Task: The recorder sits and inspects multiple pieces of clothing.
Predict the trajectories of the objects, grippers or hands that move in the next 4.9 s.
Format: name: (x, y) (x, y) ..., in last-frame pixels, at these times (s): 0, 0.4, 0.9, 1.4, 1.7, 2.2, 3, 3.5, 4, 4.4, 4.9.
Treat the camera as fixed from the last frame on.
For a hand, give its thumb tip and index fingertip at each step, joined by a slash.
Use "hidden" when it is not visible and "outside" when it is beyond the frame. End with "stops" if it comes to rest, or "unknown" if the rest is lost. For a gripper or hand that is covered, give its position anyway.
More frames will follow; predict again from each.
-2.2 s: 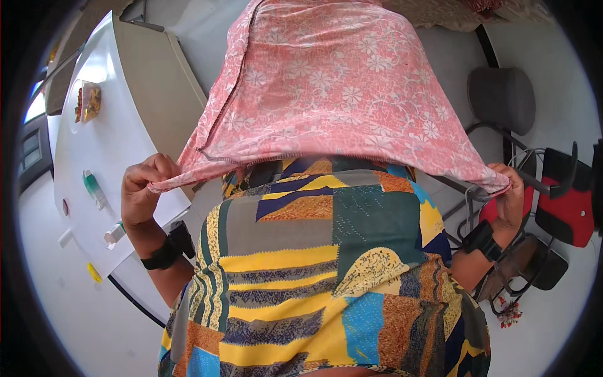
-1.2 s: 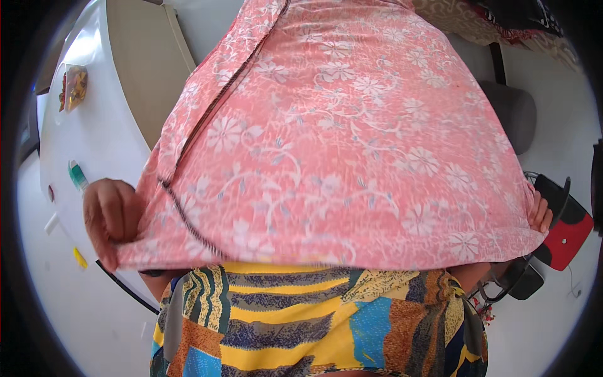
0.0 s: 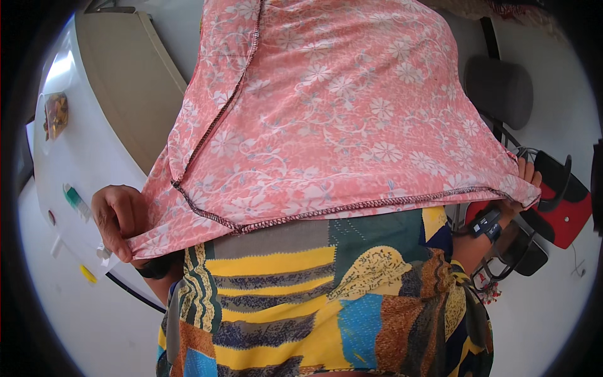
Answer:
pink floral garment: (330, 115) (339, 55) outside (320, 3) (319, 1) outside (299, 60) (281, 53) (278, 48) (263, 46) (253, 47)
left hand: (126, 266)/(123, 254) (68, 152)/(67, 125) (206, 28)/(192, 8) (190, 44)/(202, 45) (193, 34)/(190, 29) unknown
right hand: (514, 173)/(520, 165) (551, 141)/(543, 122) (465, 37)/(463, 29) (442, 65)/(427, 62) (444, 56)/(431, 50) (555, 111)/(547, 89) (419, 19)/outside (323, 11)/(326, 9) (313, 6)/(313, 7) outside outside

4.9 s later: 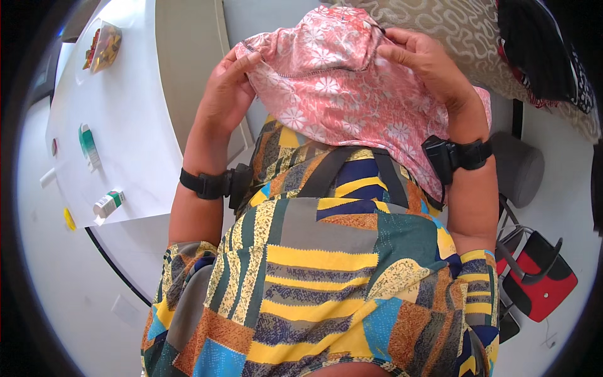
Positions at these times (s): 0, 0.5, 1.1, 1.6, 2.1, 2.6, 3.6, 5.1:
pink floral garment: (351, 87) (348, 85) (359, 92) (367, 95) (373, 91) (348, 87) (386, 63) (393, 103)
left hand: (258, 54)/(266, 42) (278, 51)/(295, 47) (306, 68)/(304, 39) (338, 83)/(332, 42) (333, 70)/(326, 31) (280, 45)/(279, 36) (270, 69)/(272, 35) (347, 63)/(356, 30)
right hand: (381, 46)/(373, 41) (366, 38)/(349, 21) (392, 65)/(382, 53) (392, 62)/(390, 45) (399, 33)/(383, 22) (368, 41)/(364, 8) (302, 84)/(278, 57) (466, 123)/(485, 103)

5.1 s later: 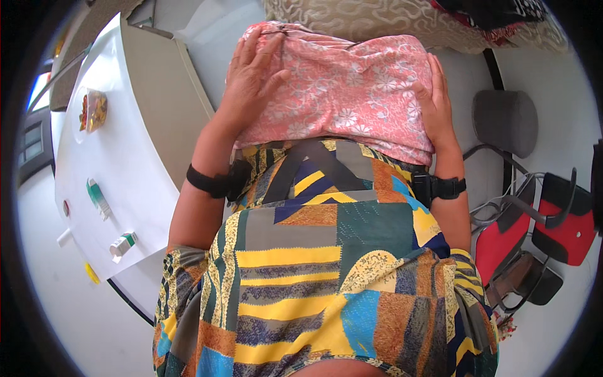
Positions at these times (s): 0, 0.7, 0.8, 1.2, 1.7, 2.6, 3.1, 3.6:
left hand: (279, 70)/(278, 39) (241, 47)/(224, 54) (232, 45)/(218, 54) (230, 55)/(218, 52) (255, 62)/(244, 40) (225, 99)/(229, 90) (196, 98)/(196, 81) (219, 103)/(210, 79)
right hand: (415, 82)/(432, 57) (422, 97)/(411, 96) (424, 96)/(417, 92) (448, 75)/(448, 78) (439, 67)/(443, 63) (436, 115)/(426, 106) (501, 124)/(494, 111) (436, 129)/(416, 127)

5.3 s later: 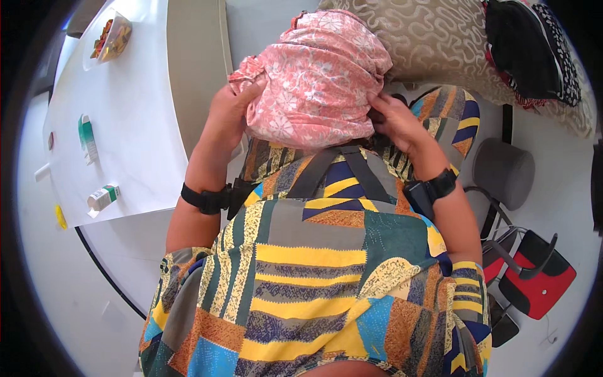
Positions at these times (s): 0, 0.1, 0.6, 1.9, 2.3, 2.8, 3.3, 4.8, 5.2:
pink floral garment: (318, 81) (320, 82) (321, 87) (328, 105) (320, 101) (311, 95) stops
left hand: (262, 80)/(266, 73) (268, 85)/(270, 81) (269, 92)/(270, 83) (258, 128)/(261, 107) (257, 129)/(257, 106) (251, 123)/(252, 105) (254, 123)/(255, 105) (293, 30)/(299, 33) (302, 42)/(306, 39)
right hand: (372, 92)/(365, 91) (361, 90)/(349, 92) (366, 114)/(353, 106) (402, 142)/(394, 127) (394, 140)/(389, 126) (354, 81)/(356, 38) (340, 52)/(342, 20) (315, 48)/(312, 15) (323, 47)/(328, 32)

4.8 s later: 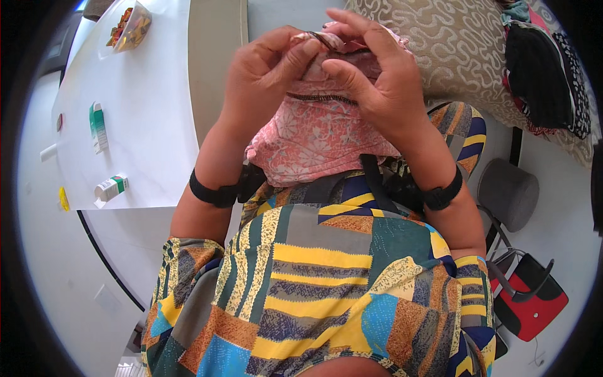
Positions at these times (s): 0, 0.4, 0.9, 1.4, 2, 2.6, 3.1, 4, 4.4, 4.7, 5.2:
pink floral garment: (320, 113) (323, 114) (326, 115) (327, 115) (333, 110) (326, 99) (326, 102) (317, 101) (334, 107) (384, 105) (495, 38)
left hand: (310, 44)/(317, 46) (319, 57)/(324, 53) (320, 61)/(318, 56) (326, 70)/(320, 71) (323, 82)/(312, 73) (265, 80)/(265, 84) (273, 97)/(283, 90) (264, 108)/(271, 91) (281, 127)/(288, 104) (283, 71)/(311, 40) outside
right hand: (331, 64)/(331, 30) (340, 65)/(346, 50) (350, 61)/(349, 49) (355, 65)/(351, 55) (390, 53)/(379, 35) (456, 28)/(450, 14) (423, 79)/(422, 74) (373, 144)/(363, 133) (407, 134)/(396, 117) (499, 129)/(488, 100) (579, 112)/(571, 82)

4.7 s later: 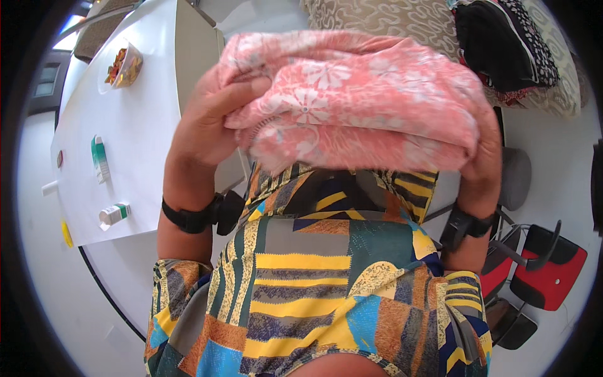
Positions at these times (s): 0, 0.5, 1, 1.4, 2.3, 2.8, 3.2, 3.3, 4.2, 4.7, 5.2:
pink floral garment: (351, 102) (435, 20) (382, 81) (386, 50) (381, 35) (388, 18) hidden hidden (548, 52) (541, 49) (536, 38)
left hand: (262, 85)/(282, 59) outside (322, 75)/(327, 67) (302, 24)/(325, 25) (349, 75)/(352, 64) (346, 69)/(349, 60) (341, 66)/(342, 54) (341, 65)/(341, 53) (336, 65)/(337, 59) stops
right hand: (463, 101)/(448, 80) (538, 61)/(523, 36) (433, 113)/(425, 104) (461, 81)/(448, 70) (412, 66)/(423, 69) (429, 31)/(420, 25) unknown

